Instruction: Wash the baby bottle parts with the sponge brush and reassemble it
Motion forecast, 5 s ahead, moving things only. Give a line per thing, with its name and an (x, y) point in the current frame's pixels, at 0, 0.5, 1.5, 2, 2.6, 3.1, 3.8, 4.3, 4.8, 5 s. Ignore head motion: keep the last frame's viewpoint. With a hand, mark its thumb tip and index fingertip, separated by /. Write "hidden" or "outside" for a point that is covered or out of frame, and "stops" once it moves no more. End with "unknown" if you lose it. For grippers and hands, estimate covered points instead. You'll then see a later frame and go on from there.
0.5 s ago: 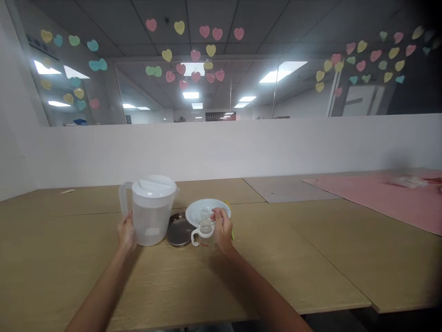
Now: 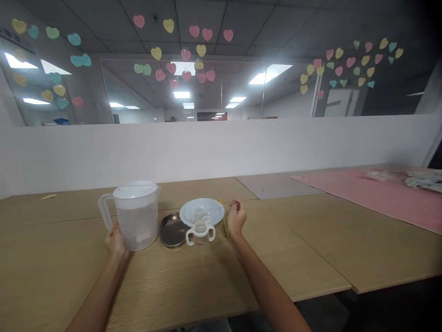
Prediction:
yellow sponge brush with green handle: (224, 222) (224, 222) (244, 200) (236, 195) (222, 197) (218, 199) (223, 197) (216, 200) (213, 200) (212, 200)
clear straw with white weighted ball: hidden hidden (200, 214) (201, 212) (201, 193) (197, 192) (200, 193) (194, 192) (177, 201) (173, 213)
left hand: (119, 222)/(122, 223) (108, 231)/(98, 232) (198, 216)/(201, 213) (202, 210)/(202, 208) (203, 188)/(201, 190) (200, 186)/(196, 189) (201, 189)/(198, 193) (192, 183)/(191, 185) (179, 194)/(176, 195) (174, 206)/(171, 208)
right hand: (235, 203)/(232, 201) (223, 220)/(225, 221) (236, 206)/(236, 208) (233, 206)/(231, 204) (223, 208)/(221, 205) (221, 209)/(219, 207) (224, 208)/(221, 205) (220, 210)/(217, 205) stops

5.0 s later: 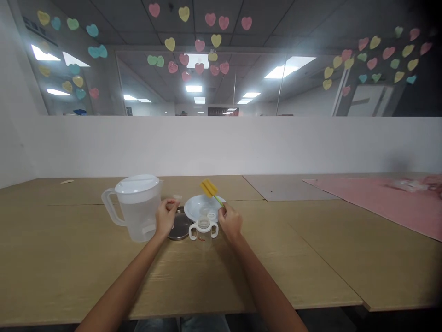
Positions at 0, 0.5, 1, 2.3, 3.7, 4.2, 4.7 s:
clear straw with white weighted ball: (178, 207) (180, 219) hidden (185, 224) stops
clear bottle cap: (204, 211) (204, 211) (203, 207) (194, 187) (178, 216) stops
clear silicone nipple: (211, 215) (211, 215) (211, 215) hidden (209, 215) (199, 203) (196, 189)
left hand: (179, 200)/(176, 201) (180, 207)/(179, 210) (208, 206)/(201, 205) (200, 183)/(199, 185) (210, 217)/(208, 216) (195, 214)/(203, 206) (200, 191)/(195, 183)

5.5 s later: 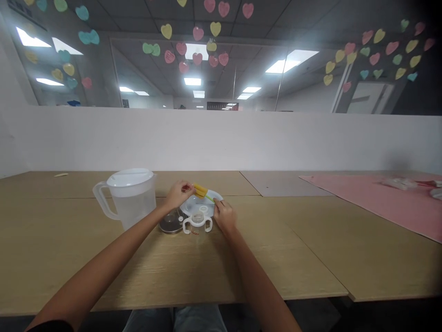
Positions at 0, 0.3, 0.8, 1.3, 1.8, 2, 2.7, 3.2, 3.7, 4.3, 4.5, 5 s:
yellow sponge brush with green handle: (208, 197) (210, 192) (212, 192) (217, 190) (209, 197) (207, 198) (215, 193) (216, 192) (213, 192) stops
clear silicone nipple: (192, 189) (176, 197) (181, 197) (174, 222) (174, 222) (174, 222) hidden hidden hidden hidden hidden hidden
white screw collar ring: hidden hidden hidden (201, 194) (197, 181) (190, 186) (173, 208) (171, 216) (170, 218) stops
left hand: (194, 190)/(192, 190) (179, 203)/(181, 195) (182, 201)/(186, 193) (204, 197)/(201, 197) (198, 179)/(199, 184) (193, 188)/(191, 181) (173, 213)/(174, 199) (170, 219)/(172, 207) (171, 219)/(173, 210) (170, 216)/(176, 212) (168, 216)/(175, 210) (164, 221)/(175, 211)

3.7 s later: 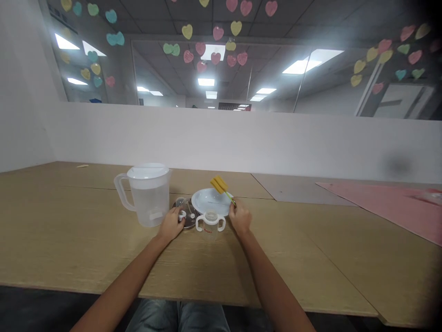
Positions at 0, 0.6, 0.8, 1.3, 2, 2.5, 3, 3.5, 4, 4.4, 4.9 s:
left hand: (183, 216)/(185, 208) (182, 213)/(187, 210) (180, 213)/(187, 208) (176, 218)/(187, 209) (179, 217)/(188, 210) (181, 214)/(188, 209) (184, 213)/(189, 210) (189, 213)/(190, 211) (184, 209)/(182, 211) (192, 215)/(194, 215) (190, 214)/(193, 211)

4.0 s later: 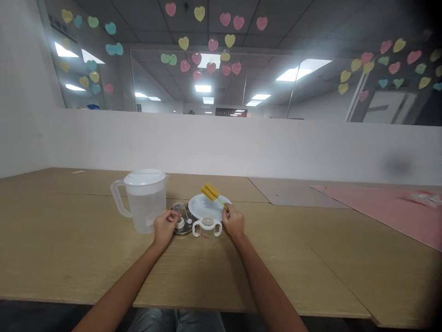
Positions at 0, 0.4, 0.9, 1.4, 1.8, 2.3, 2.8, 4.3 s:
clear baby bottle with white handles: (207, 227) (207, 227) (207, 227) (207, 227) (208, 226) (207, 227) (186, 189) (192, 184)
yellow sponge brush with green handle: (218, 200) (218, 200) (217, 200) (217, 200) (219, 201) (219, 198) (214, 198) (234, 194)
left hand: (180, 214)/(179, 216) (188, 220)/(190, 220) (186, 220)/(190, 216) (183, 218)/(189, 215) (205, 226)/(204, 209) (214, 235)/(212, 218) (194, 193)/(193, 178) (200, 190)/(203, 192)
right hand: (226, 208)/(223, 204) (226, 208)/(223, 204) (226, 208)/(223, 204) (226, 209)/(223, 204) (227, 209)/(223, 205) (229, 206)/(225, 200) (223, 208)/(218, 199) (239, 207)/(237, 202)

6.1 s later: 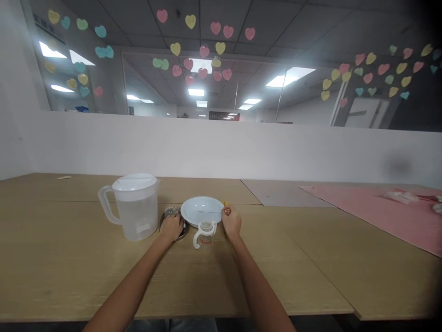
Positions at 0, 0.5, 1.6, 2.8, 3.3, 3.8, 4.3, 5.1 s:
clear straw with white weighted ball: hidden (179, 221) (201, 206) (207, 214) (207, 213) (198, 218) (198, 220) (195, 217)
left hand: (181, 219)/(180, 220) (181, 216)/(178, 222) (180, 206)/(184, 203) (199, 222)/(204, 217) (198, 218)/(200, 221) (197, 218)/(200, 221) (197, 219)/(203, 217) (195, 218)/(201, 216)
right hand: (225, 210)/(223, 209) (223, 210)/(221, 209) (218, 209)/(215, 207) (217, 207)/(211, 206) (225, 212)/(218, 210) (201, 246)/(195, 247) (202, 231)/(194, 230) (196, 222)/(189, 217)

